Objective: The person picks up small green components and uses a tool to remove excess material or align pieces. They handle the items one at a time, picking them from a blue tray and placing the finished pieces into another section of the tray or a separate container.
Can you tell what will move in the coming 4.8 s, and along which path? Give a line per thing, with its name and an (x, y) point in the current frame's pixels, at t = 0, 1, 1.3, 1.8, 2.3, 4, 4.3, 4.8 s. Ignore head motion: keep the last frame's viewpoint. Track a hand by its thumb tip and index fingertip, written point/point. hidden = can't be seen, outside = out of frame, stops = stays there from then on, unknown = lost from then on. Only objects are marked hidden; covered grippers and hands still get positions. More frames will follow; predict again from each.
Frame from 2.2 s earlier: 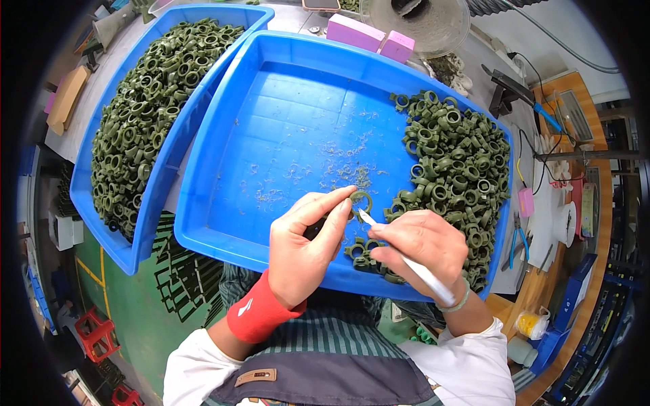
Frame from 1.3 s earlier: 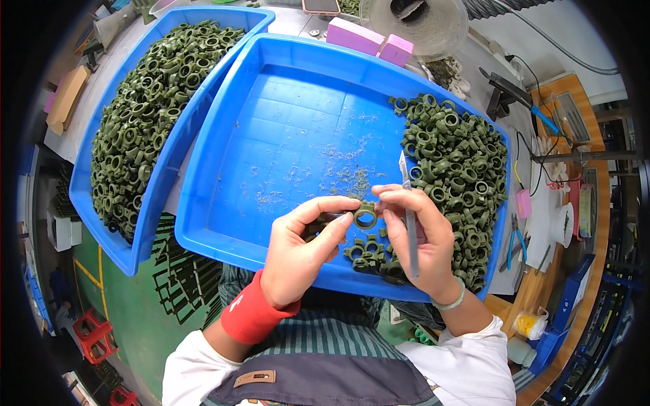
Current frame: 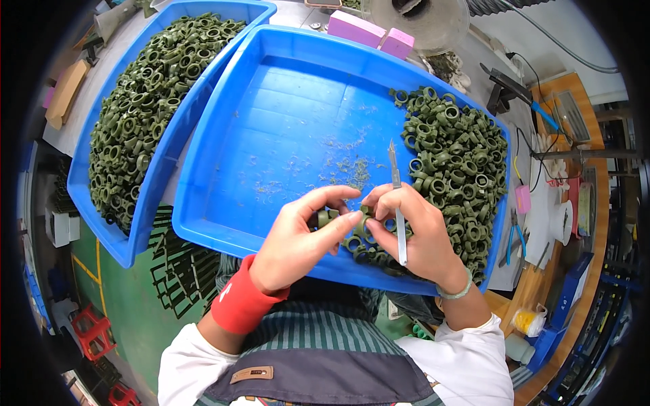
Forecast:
metal scalpel: (398, 205) (432, 210) (426, 220) (428, 228) (425, 228) (406, 202) (384, 237) (418, 204)
green plastic ring: (366, 216) (355, 222) (367, 234) (352, 223) (352, 226) (346, 195) (330, 219) hidden
handful of green plastic rings: (317, 220) (315, 220) (323, 228) (316, 220) (318, 223) (307, 211) (302, 217) (339, 238)
left hand: (356, 217)/(357, 199) (351, 217)/(362, 214) (358, 228)/(366, 228) (352, 213)/(360, 211) (353, 218)/(360, 212) (330, 195)/(343, 180) (323, 186)/(332, 187) (369, 224)/(370, 218)
right hand: (371, 222)/(381, 210) (415, 212)/(394, 218) (399, 227)/(386, 229) (397, 227)/(391, 228) (392, 230)/(389, 231) (388, 207)/(384, 197) (377, 231)/(375, 224) (389, 214)/(400, 209)

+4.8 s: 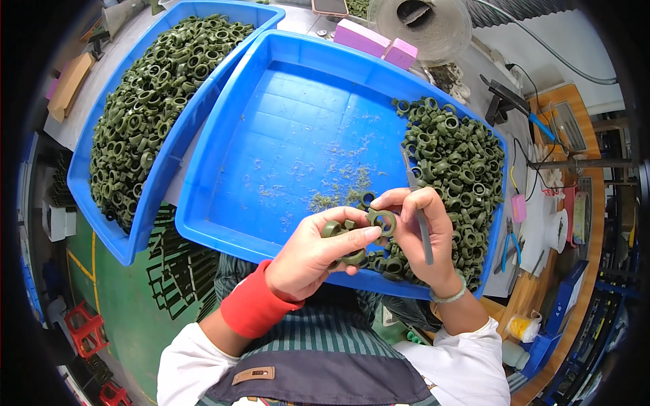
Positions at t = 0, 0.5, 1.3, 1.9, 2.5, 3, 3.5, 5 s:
metal scalpel: (418, 210) (419, 207) (420, 208) (420, 193) (415, 207) (424, 225) (415, 207) (405, 207)
green plastic ring: (382, 222) (373, 214) (380, 218) (382, 216) (380, 225) (378, 230) (376, 224) (368, 221)
handful of green plastic rings: (341, 242) (331, 231) (346, 236) hidden hidden (348, 231) (333, 227) hidden
left hand: (372, 229)/(372, 224) (360, 217)/(362, 214) (370, 235)/(368, 214) (372, 231)/(368, 221) (372, 235)/(376, 219) (375, 239)/(365, 226) (367, 231)/(366, 224) (365, 246)/(368, 213)
right hand: (390, 220)/(401, 215) (382, 222)/(400, 213) (396, 212)/(397, 205) (389, 223)/(405, 199) (390, 225)/(394, 206) (395, 232)/(398, 215) (393, 219)/(391, 211) (385, 215)/(378, 204)

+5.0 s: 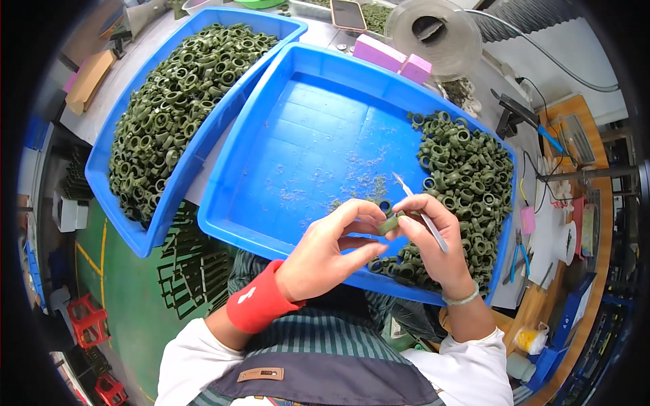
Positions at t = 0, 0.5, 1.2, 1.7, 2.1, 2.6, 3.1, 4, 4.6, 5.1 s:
metal scalpel: (421, 213) (422, 217) (443, 203) (438, 224) (432, 239) (413, 216) (412, 218) (416, 225) (423, 211) (407, 233)
green plastic ring: (387, 225) (386, 219) (375, 228) (373, 235) (371, 226) (382, 219) (385, 222) (382, 233) (382, 223) hidden
left hand: (384, 248)/(388, 218) (373, 224)/(378, 207) (367, 228)/(372, 208) (367, 230)/(374, 226) (362, 219)/(371, 212) (369, 224)/(373, 209) (370, 232)/(373, 217) (370, 224)/(374, 218) (369, 233)/(372, 212) (348, 209)/(354, 195)
right hand: (403, 221)/(397, 210) (394, 230)/(398, 214) (453, 198)/(426, 189) (424, 225)/(410, 227) (411, 237)/(403, 235) (387, 232)/(390, 211) (389, 232)/(386, 215) (388, 239)/(389, 222) (403, 215)/(400, 204) (398, 220)/(401, 213)

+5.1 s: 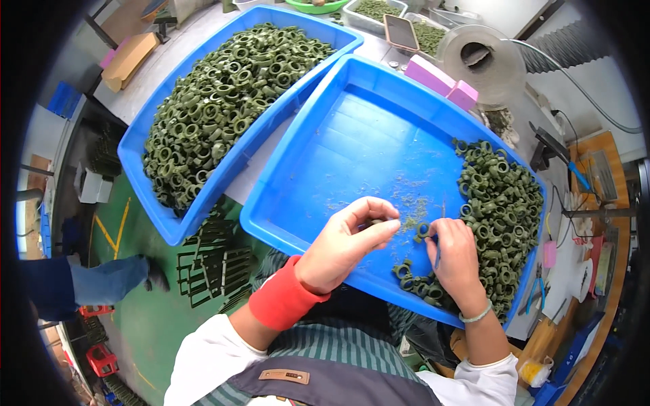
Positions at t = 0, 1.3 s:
metal scalpel: (438, 254) (457, 234)
left hand: (390, 226)/(396, 213) (406, 241)/(409, 221)

